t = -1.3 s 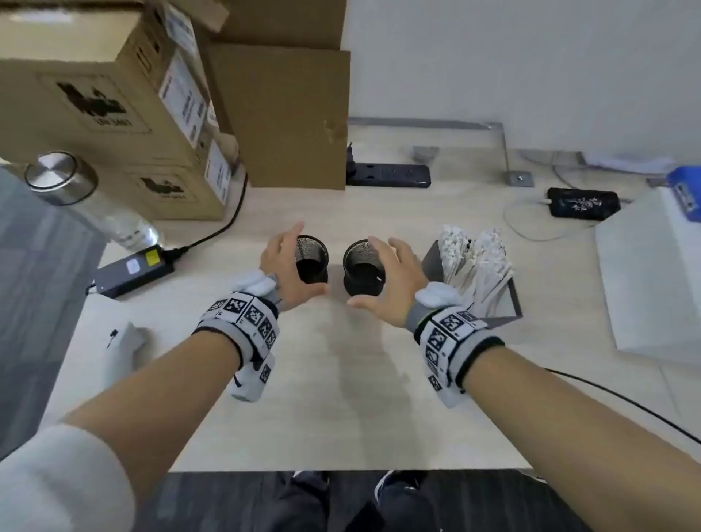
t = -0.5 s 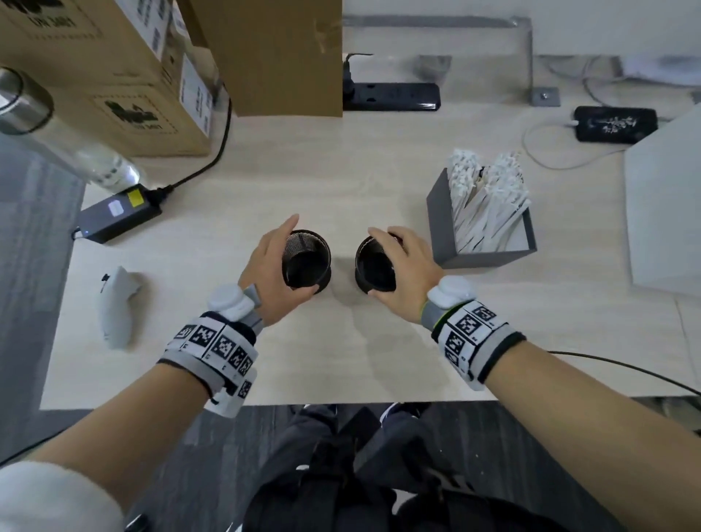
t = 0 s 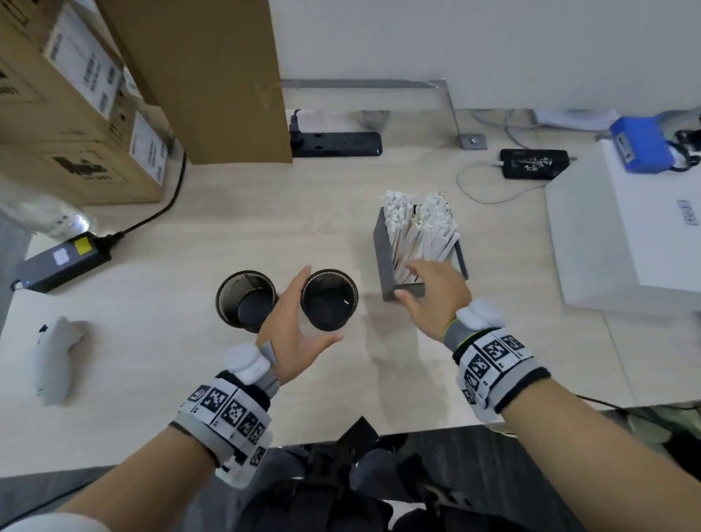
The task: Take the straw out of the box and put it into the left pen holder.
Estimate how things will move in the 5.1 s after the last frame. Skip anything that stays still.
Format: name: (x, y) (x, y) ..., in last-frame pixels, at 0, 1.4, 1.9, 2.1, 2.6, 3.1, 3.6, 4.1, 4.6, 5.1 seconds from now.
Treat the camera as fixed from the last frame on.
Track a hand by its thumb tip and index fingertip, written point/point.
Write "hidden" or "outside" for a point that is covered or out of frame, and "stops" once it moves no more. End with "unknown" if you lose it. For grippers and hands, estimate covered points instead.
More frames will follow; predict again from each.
black mesh pen holder: (329, 299) (349, 302) (352, 300) (353, 300) (348, 302) (351, 309) (354, 320) (340, 313) (344, 316) (351, 316)
gray straw box: (419, 256) (405, 312) stops
bunch of white wrapped straws: hidden (435, 287) (460, 288) (443, 292) (408, 295) (443, 258) (357, 287) (338, 284) (341, 287) (349, 283)
bunch of white wrapped straws: hidden hidden hidden hidden hidden hidden hidden hidden (433, 280) (468, 267)
left hand: (342, 334)/(306, 266) (360, 331)/(342, 277) (365, 335)/(346, 279) (367, 333)/(348, 278) (362, 336)/(344, 279) (368, 341)/(350, 278) (372, 344)/(356, 283) (358, 337)/(333, 285) (358, 338)/(336, 284) (370, 339)/(349, 281)
right hand: (398, 293)/(405, 269) (422, 276)/(437, 266) (472, 245)/(463, 252) (454, 250)/(435, 264) (381, 304)/(410, 310) (454, 205)/(443, 237) (373, 256)/(381, 250) (402, 289)/(425, 269) (412, 274)/(433, 270) (467, 243)/(460, 251)

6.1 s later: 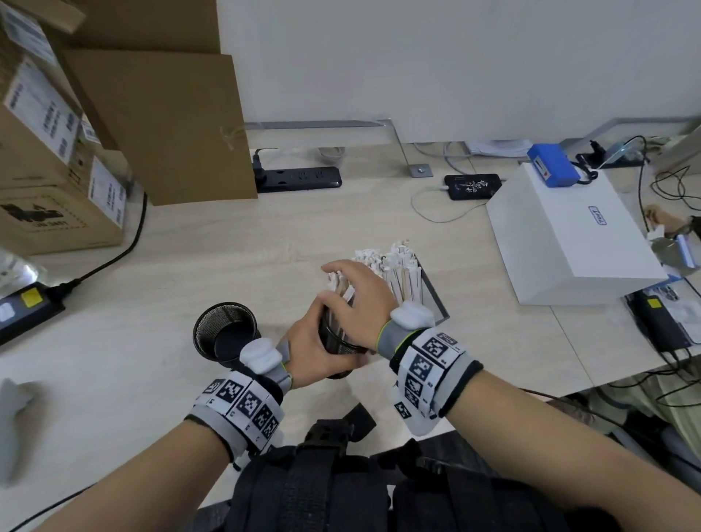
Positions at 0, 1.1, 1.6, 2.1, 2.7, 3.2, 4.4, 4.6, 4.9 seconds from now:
black mesh pen holder: (337, 338) (327, 339) (332, 343) (338, 345) (345, 335) (349, 325) (335, 329) (327, 328) (325, 336)
bunch of white wrapped straws: hidden (398, 294) (421, 282) (437, 258) (352, 294) hidden hidden hidden hidden
left hand: (366, 356)/(343, 308) (344, 348)/(321, 306) (351, 353)/(328, 312) (359, 351)/(333, 307) (365, 343)/(340, 292) (362, 336)/(339, 284) (355, 332)/(330, 289) (347, 335)/(317, 295) (346, 346)/(312, 307)
right hand: (322, 289)/(324, 265) (391, 302)/(403, 291) (412, 271)/(410, 281) (443, 215)/(430, 230) (358, 264)/(355, 263) (383, 242)/(376, 250) (372, 258)/(368, 240) (400, 274)/(411, 263) (375, 302)/(395, 288)

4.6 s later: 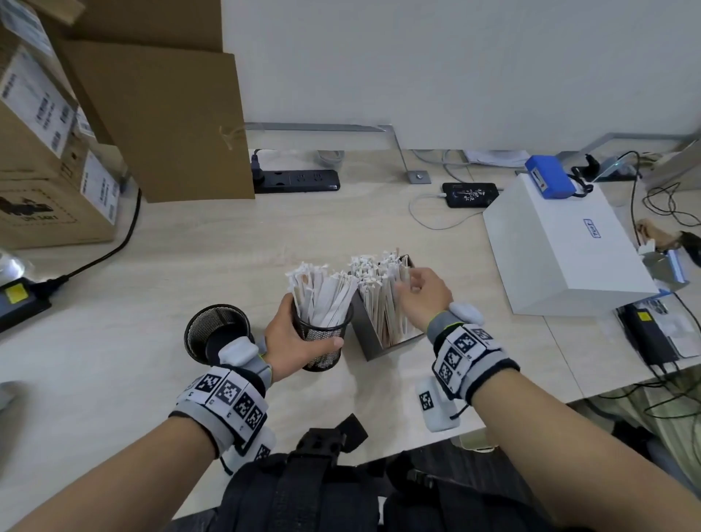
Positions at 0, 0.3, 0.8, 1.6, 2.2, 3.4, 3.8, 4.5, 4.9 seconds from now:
black mesh pen holder: (322, 333) (320, 341) (324, 345) (332, 352) (333, 344) (315, 335) (323, 342) (327, 348) (331, 349)
bunch of white wrapped straws: hidden (387, 286) (397, 287) (425, 255) (342, 291) hidden hidden hidden hidden
bunch of white wrapped straws: hidden hidden hidden hidden hidden hidden (389, 286) (432, 275) (403, 259)
left hand: (343, 341)/(313, 299) (341, 353)/(307, 312) (344, 355)/(311, 314) (357, 353)/(329, 306) (364, 357)/(339, 309) (336, 340)/(308, 296) (341, 348)/(314, 305) (353, 352)/(322, 307) (357, 347)/(328, 307)
right hand: (397, 281)/(408, 270) (370, 308)/(391, 295) (378, 294)/(394, 285) (433, 214)/(419, 241) (308, 301)/(332, 260) (394, 283)/(408, 272) (374, 297)/(387, 290) (425, 251)/(420, 258) (401, 220)/(391, 233)

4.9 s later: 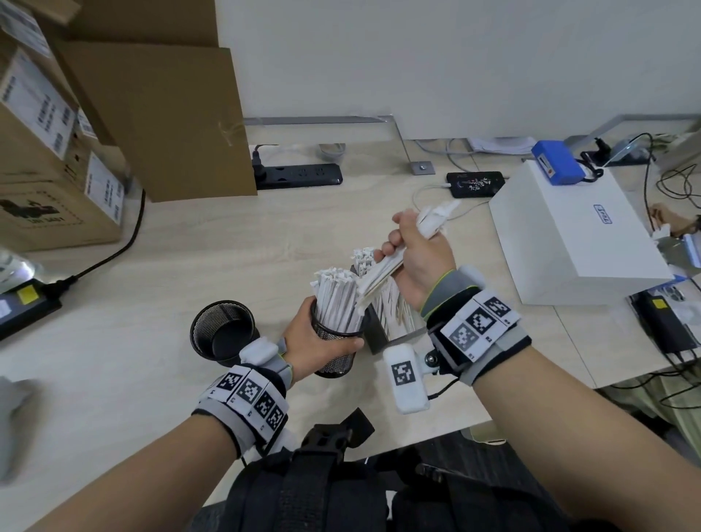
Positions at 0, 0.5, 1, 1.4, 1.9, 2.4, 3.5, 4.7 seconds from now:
black mesh pen holder: (335, 342) (339, 337) (342, 333) (336, 334) (333, 324) (320, 327) (330, 313) (334, 302)
bunch of white wrapped straws: (405, 250) (364, 279) hidden hidden hidden hidden hidden hidden
bunch of white wrapped straws: hidden hidden hidden hidden hidden (403, 272) (421, 272) (366, 266)
left hand: (361, 340)/(332, 301) (367, 338)/(340, 297) (365, 339)/(342, 298) (364, 330)/(338, 283) (367, 336)/(344, 295) (340, 325)/(303, 292) (355, 318)/(323, 274) (361, 316)/(334, 267)
right hand: (403, 211)/(392, 224) (333, 274)/(368, 244) (361, 252)/(357, 237) (341, 275)/(335, 253) (319, 276)/(327, 240) (388, 284)/(400, 282) (410, 250)/(400, 263) (325, 270)/(370, 230)

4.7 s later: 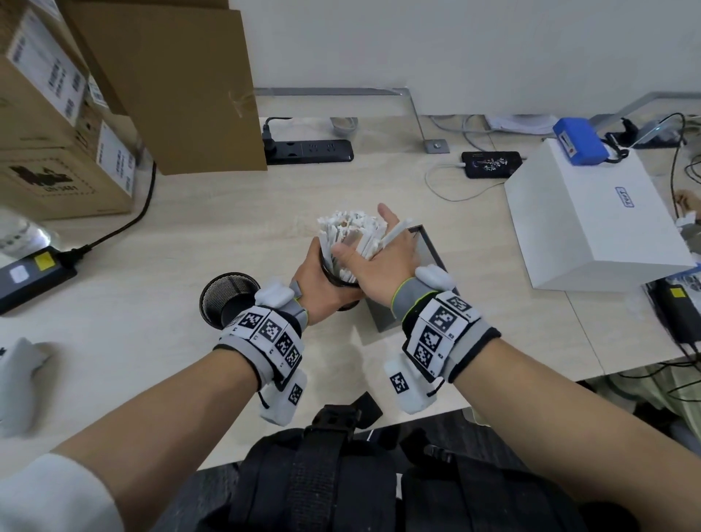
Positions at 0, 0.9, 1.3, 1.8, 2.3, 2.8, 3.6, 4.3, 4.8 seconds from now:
black mesh pen holder: (342, 276) (323, 308) (325, 302) (339, 307) (336, 307) (332, 305) (342, 315) (334, 300) (338, 300)
bunch of white wrapped straws: hidden hidden hidden hidden (387, 266) (404, 256) (425, 229) (343, 261) hidden
left hand: (368, 292)/(343, 242) (344, 319)/(332, 284) (348, 321)/(338, 298) (358, 315)/(316, 323) (352, 317)/(324, 271) (351, 298)/(326, 270) (364, 311)/(333, 274) (356, 301)/(329, 260) (355, 303)/(329, 254)
right hand: (334, 243)/(380, 205) (315, 297)/(322, 251) (306, 283)/(316, 260) (392, 272)/(405, 252) (367, 270)/(384, 261) (393, 249)/(397, 260) (445, 167)/(435, 200) (330, 235)/(350, 212) (374, 219)/(382, 204)

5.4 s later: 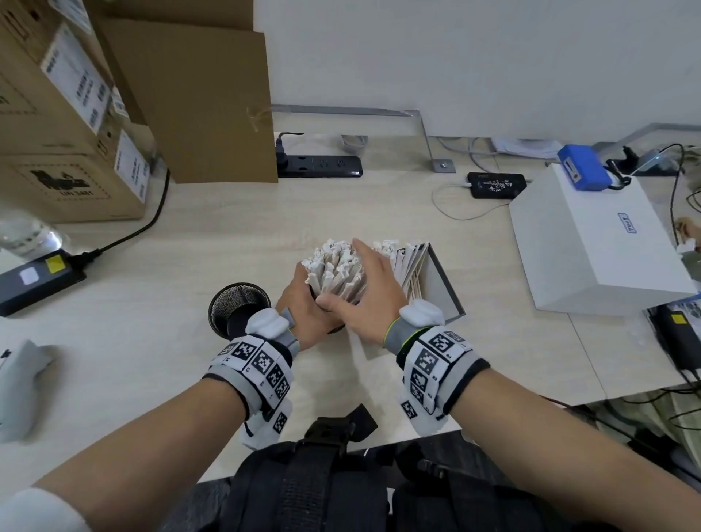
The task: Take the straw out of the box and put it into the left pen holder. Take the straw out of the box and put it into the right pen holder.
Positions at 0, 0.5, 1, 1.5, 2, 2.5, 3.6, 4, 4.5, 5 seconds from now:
black mesh pen holder: (240, 309) (240, 309) (236, 312) (245, 313) (326, 296) (328, 306) (345, 308) (350, 312) (349, 315) (336, 308)
black mesh pen holder: (334, 310) (306, 276) (271, 246) stops
bunch of white wrapped straws: hidden hidden hidden hidden hidden hidden (425, 263) (438, 229) (355, 288) (338, 284)
left hand: (352, 312)/(323, 269) (315, 284)/(292, 238) (250, 331)/(222, 270) (259, 348)/(235, 278) (337, 324)/(318, 271) (340, 334)/(315, 278) (360, 333)/(335, 283) (371, 336)/(346, 282) (374, 335)/(350, 285) (352, 326)/(325, 282)
right hand: (318, 295)/(354, 237) (293, 263)/(320, 201) (243, 233)/(266, 180) (289, 229)/(318, 191) (394, 273)/(418, 255) (387, 276)/(411, 266) (412, 259)/(409, 267) (438, 196)/(424, 223) (350, 258)/(352, 252) (399, 270)/(415, 266)

